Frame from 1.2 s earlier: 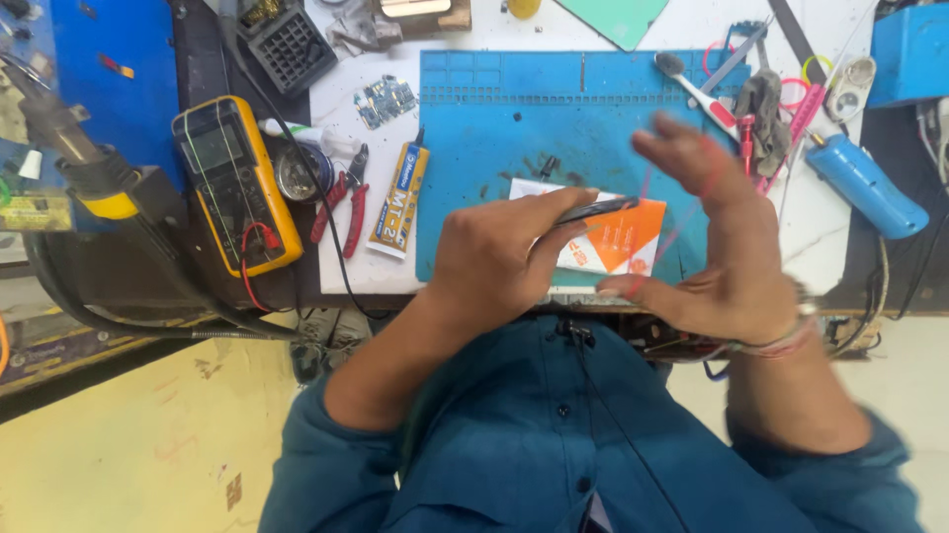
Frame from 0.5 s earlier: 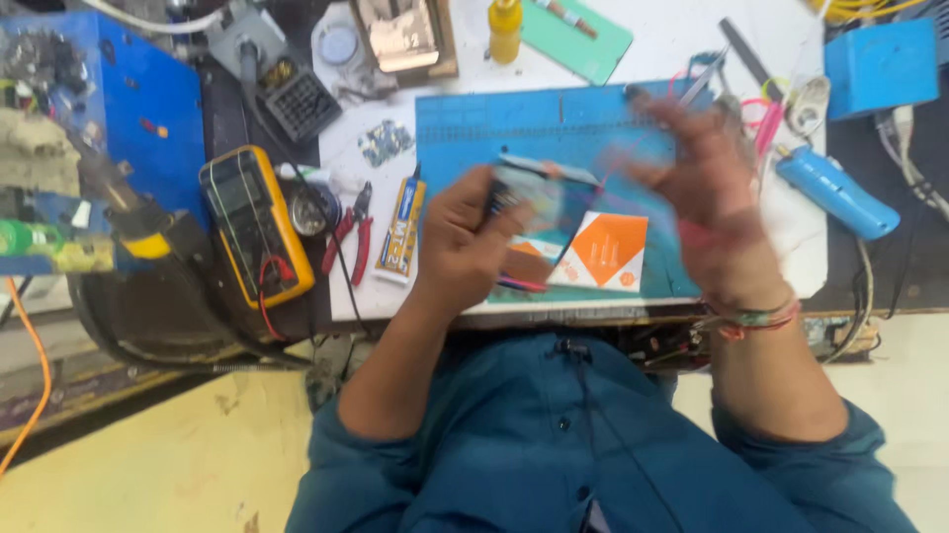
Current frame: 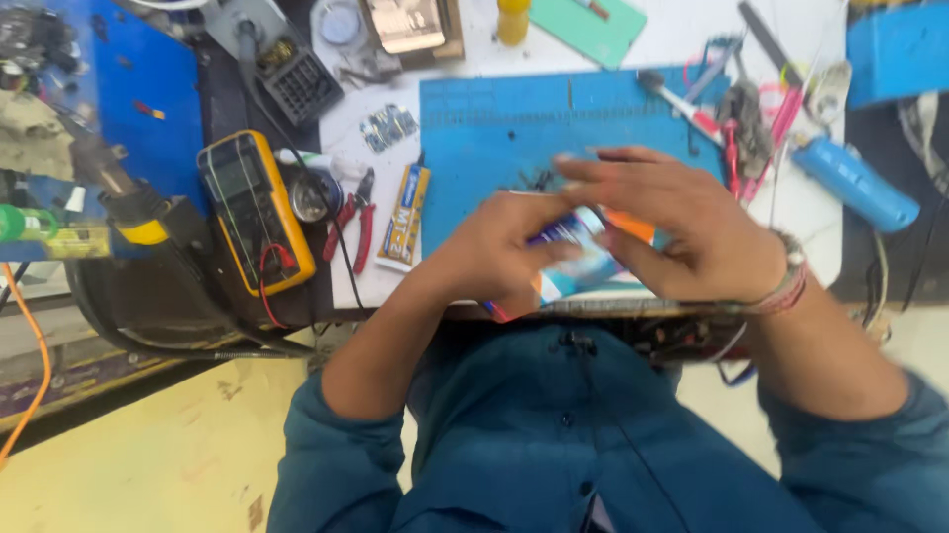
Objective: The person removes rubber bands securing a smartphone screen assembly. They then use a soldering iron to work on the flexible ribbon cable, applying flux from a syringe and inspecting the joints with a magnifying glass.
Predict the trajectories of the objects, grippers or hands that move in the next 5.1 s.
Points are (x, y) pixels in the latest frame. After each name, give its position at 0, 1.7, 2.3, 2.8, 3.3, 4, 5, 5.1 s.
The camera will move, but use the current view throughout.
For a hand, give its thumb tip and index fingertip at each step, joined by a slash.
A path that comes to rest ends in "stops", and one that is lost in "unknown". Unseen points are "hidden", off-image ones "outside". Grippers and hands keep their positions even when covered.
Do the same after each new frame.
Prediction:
smartphone: (564, 264) (544, 233) (544, 233) (565, 230) (584, 266) (616, 291) (559, 178) (572, 205)
pink rubber band: (601, 225) (599, 229) (599, 229) (609, 228) (625, 270) (658, 308) (589, 165) (607, 201)
pink rubber band: hidden hidden (580, 297) (643, 225) (593, 275) (641, 207) (546, 186) (561, 213)
left hand: (569, 255)/(584, 227) (465, 285)/(460, 270) (533, 252)/(529, 248) (555, 268)/(557, 199) (568, 301)/(573, 213) (581, 322)/(604, 254) (550, 231)/(524, 144) (545, 257)/(547, 170)
right hand: (616, 232)/(586, 182) (708, 36)/(702, 28) (610, 294)/(603, 292) (595, 273)/(668, 164) (584, 343)/(568, 275) (631, 150)/(621, 140) (585, 223)/(617, 146) (579, 221)/(614, 156)

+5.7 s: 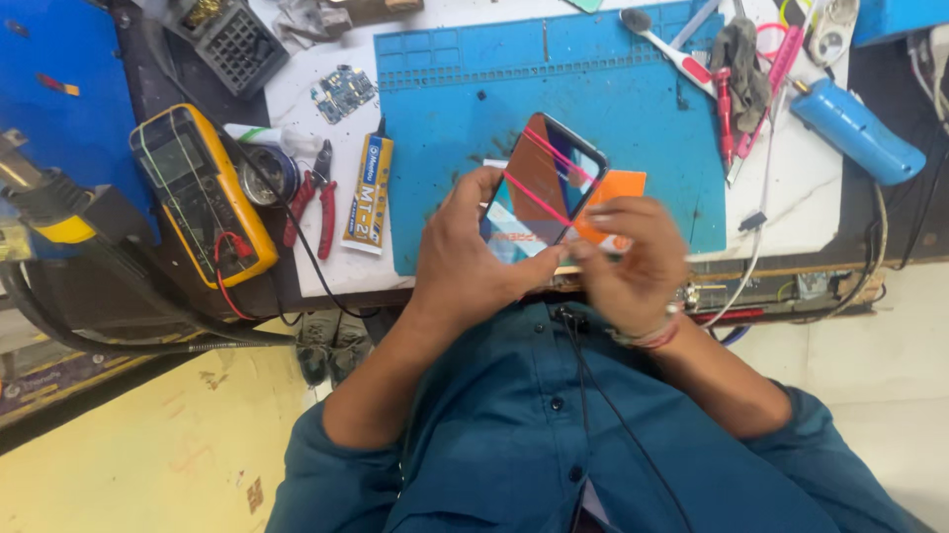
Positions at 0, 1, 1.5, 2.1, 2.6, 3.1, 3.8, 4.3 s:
smartphone: (541, 185) (555, 206) (555, 206) (555, 206) (569, 204) (563, 206) (592, 219) (591, 226)
pink rubber band: (559, 154) (483, 237) hidden hidden hidden hidden hidden hidden
pink rubber band: (537, 198) (517, 223) hidden hidden hidden hidden hidden hidden
pink rubber band: hidden hidden (576, 160) (624, 140) (728, 110) (721, 121) (610, 178) (602, 230)
left hand: (561, 249)/(509, 179) (543, 290)/(568, 279) (572, 175)/(578, 173) (596, 198)/(600, 169) (580, 243)/(542, 163) (573, 252)/(526, 166) (576, 254)/(564, 187) (555, 254)/(580, 174)
right hand: (593, 233)/(611, 221) (777, 19)/(783, 7) (598, 153)/(600, 127) (597, 179)/(628, 104) (686, 132)/(724, 77) (671, 149)/(715, 92) (596, 201)/(600, 158) (605, 285)/(582, 194)

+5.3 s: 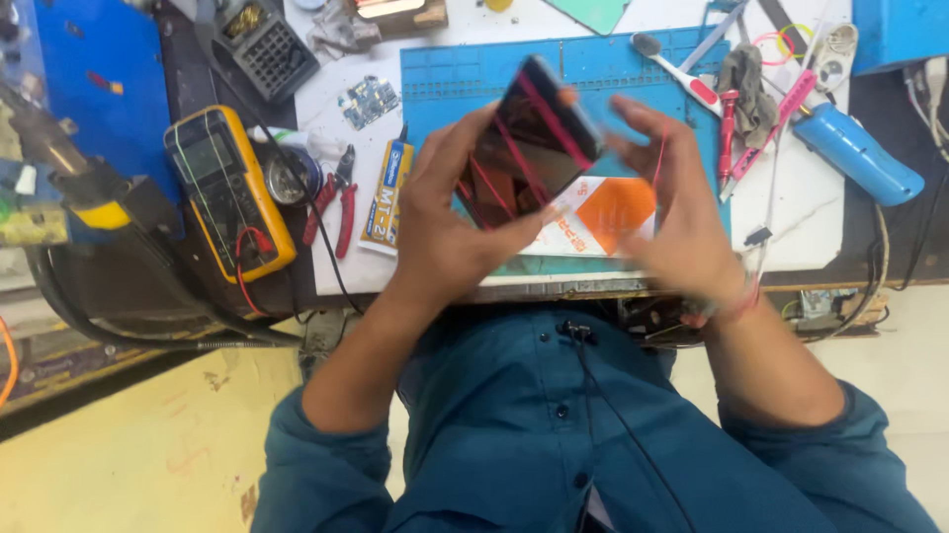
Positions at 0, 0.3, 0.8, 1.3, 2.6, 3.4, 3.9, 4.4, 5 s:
smartphone: (526, 148) (574, 217) (531, 147) (538, 198) (567, 255) (563, 203) stops
pink rubber band: (472, 200) (478, 227) (486, 263) (493, 293) hidden (574, 265) (564, 265) stops
pink rubber band: (491, 185) (522, 233) (493, 193) (506, 243) hidden (570, 230) stops
pink rubber band: (522, 160) (563, 218) (521, 161) (536, 196) (559, 252) (563, 190) stops
pink rubber band: hidden hidden hidden hidden hidden hidden hidden (614, 154) (610, 260)
left hand: (543, 217)/(496, 109) (548, 268)/(546, 177) (547, 206)/(492, 116) (542, 249)/(528, 187) (535, 291)/(555, 206) (558, 260)/(532, 201) (513, 185)/(501, 150) (540, 197)/(526, 145) (544, 242)/(558, 233)
right hand: (605, 235)/(625, 109) (602, 178)/(580, 136) (559, 226)/(597, 99) (590, 217)/(603, 200) (607, 226)/(575, 213) (777, 80)/(777, 61) (772, 25)/(774, 22) (633, 149)/(639, 143) (634, 298)/(637, 234)

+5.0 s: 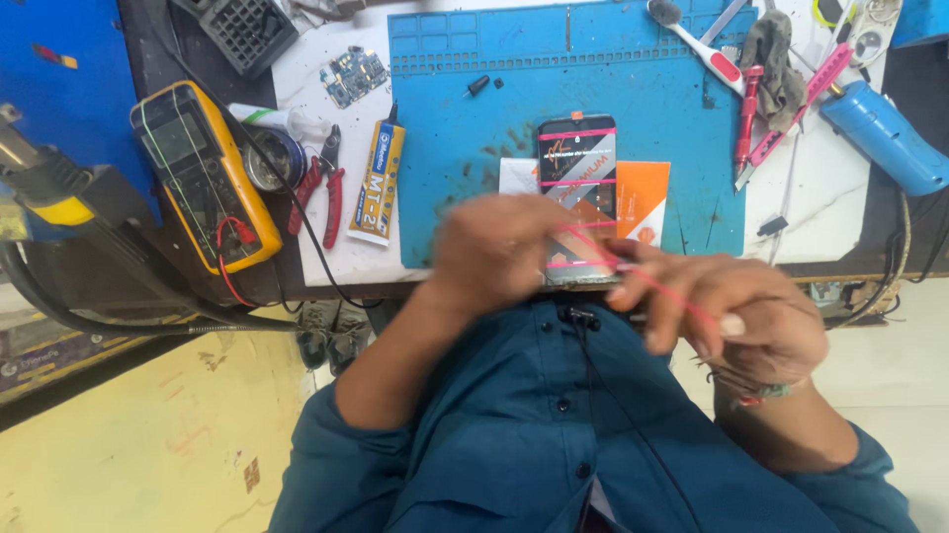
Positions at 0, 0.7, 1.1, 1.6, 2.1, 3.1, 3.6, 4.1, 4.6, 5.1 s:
smartphone: (578, 197) (589, 213) (621, 213) (551, 44) (640, 183) (574, 181) (572, 193) (572, 193) (582, 201) (590, 199)
pink rubber band: (575, 264) (592, 258) (609, 285) (592, 71) (595, 90) (600, 117) (577, 131) (577, 131) hidden hidden
pink rubber band: (590, 225) (590, 221) (623, 256) (555, 49) (629, 235) (583, 160) (573, 173) (573, 173) (593, 169) (604, 169)
pink rubber band: (578, 182) (597, 177) (571, 120) (524, 18) (646, 175) (563, 206) (572, 217) (572, 217) (580, 212) (587, 211)
pink rubber band: (630, 271) (696, 219) (665, 123) (665, 150) (638, 206) (556, 177) (555, 189) (555, 189) hidden hidden
yellow rubber band: (830, 12) (830, 12) (830, 12) (830, 12) (830, 12) hidden hidden (590, 263) (695, 238) (647, 202)
left hand: (559, 243)/(575, 236) (579, 291)/(598, 103) (601, 301)/(668, 155) (628, 120)/outside (625, 304)/(647, 61) (539, 228)/(538, 201) (522, 240)/(515, 196) (547, 231)/(548, 220) (580, 286)/(597, 95) (566, 283)/(618, 99)
right hand: (655, 319)/(665, 250) (637, 235)/(719, 156) (639, 211)/(656, 88) (779, 334)/(702, 323) (622, 289)/(647, 153) (811, 23)/(828, 7) (794, 6)/(810, 9) (647, 279)/(625, 278) (621, 282)/(724, 145) (585, 243)/(666, 123)

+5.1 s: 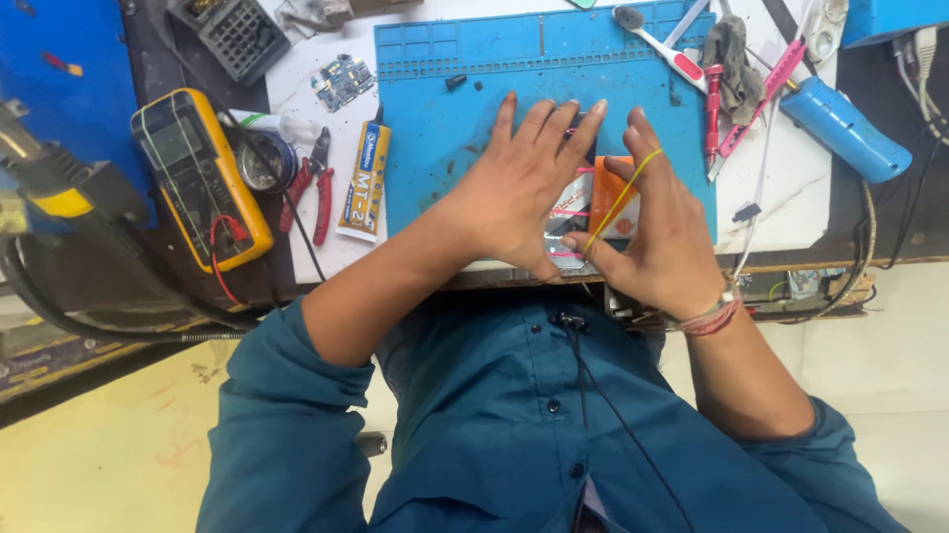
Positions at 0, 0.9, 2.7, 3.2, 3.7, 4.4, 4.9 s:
smartphone: (571, 200) (550, 67) hidden hidden hidden hidden hidden
yellow rubber band: (623, 198) (679, 174) hidden hidden hidden hidden hidden
yellow MT-2 glue tube: (365, 179) (365, 179) (377, 174) (408, 168) (417, 165) stops
small black glue cap: (455, 81) (455, 81) (455, 81) (444, 85) (472, 135) stops
left hand: (553, 283)/(593, 107) (613, 135)/outside (399, 181)/(363, 158) (417, 187)/(393, 149) (422, 186)/(403, 144) stops
right hand: (569, 241)/(635, 124) (775, 309)/(743, 211) unknown

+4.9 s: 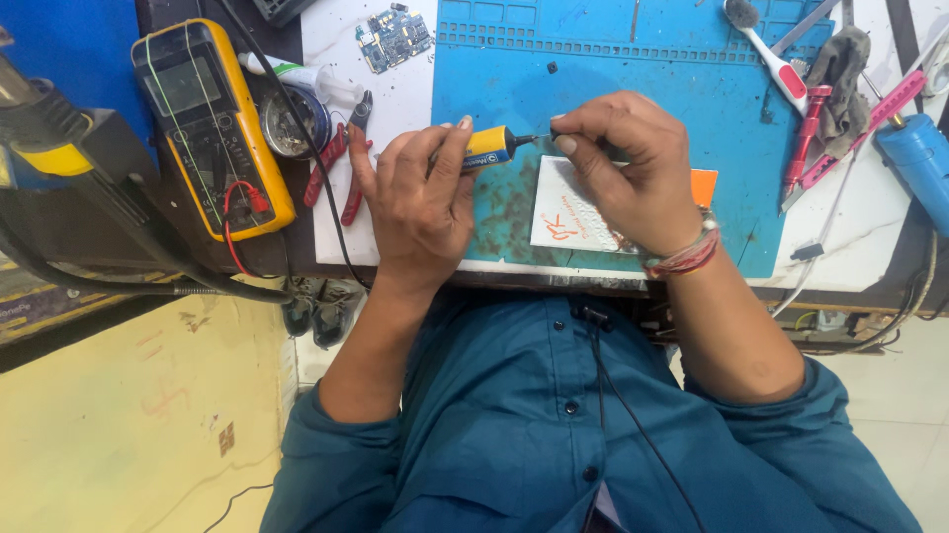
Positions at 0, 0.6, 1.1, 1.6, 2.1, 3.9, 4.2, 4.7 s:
yellow MT-2 glue tube: (477, 148) (472, 101) (425, 83) stops
small black glue cap: (558, 136) (536, 68) outside hidden hidden hidden hidden hidden
folded purple banknote: hidden hidden hidden (481, 319) (486, 300) (457, 293) (460, 292) hidden
green-backed phone screen with ribbon cable: outside outside outside hidden hidden hidden (647, 225) (602, 203)
left hand: (473, 170)/(467, 122) (485, 133)/(462, 70) (517, 290)/(513, 279) (478, 335)/(491, 308) (464, 289)/(478, 279) (460, 300)/(476, 286) (456, 302)/(470, 291) (456, 291)/(466, 284)
right hand: (565, 138)/(561, 123) (659, 140)/(642, 159) outside (516, 330)/(509, 321) (561, 294)/(560, 279) unknown

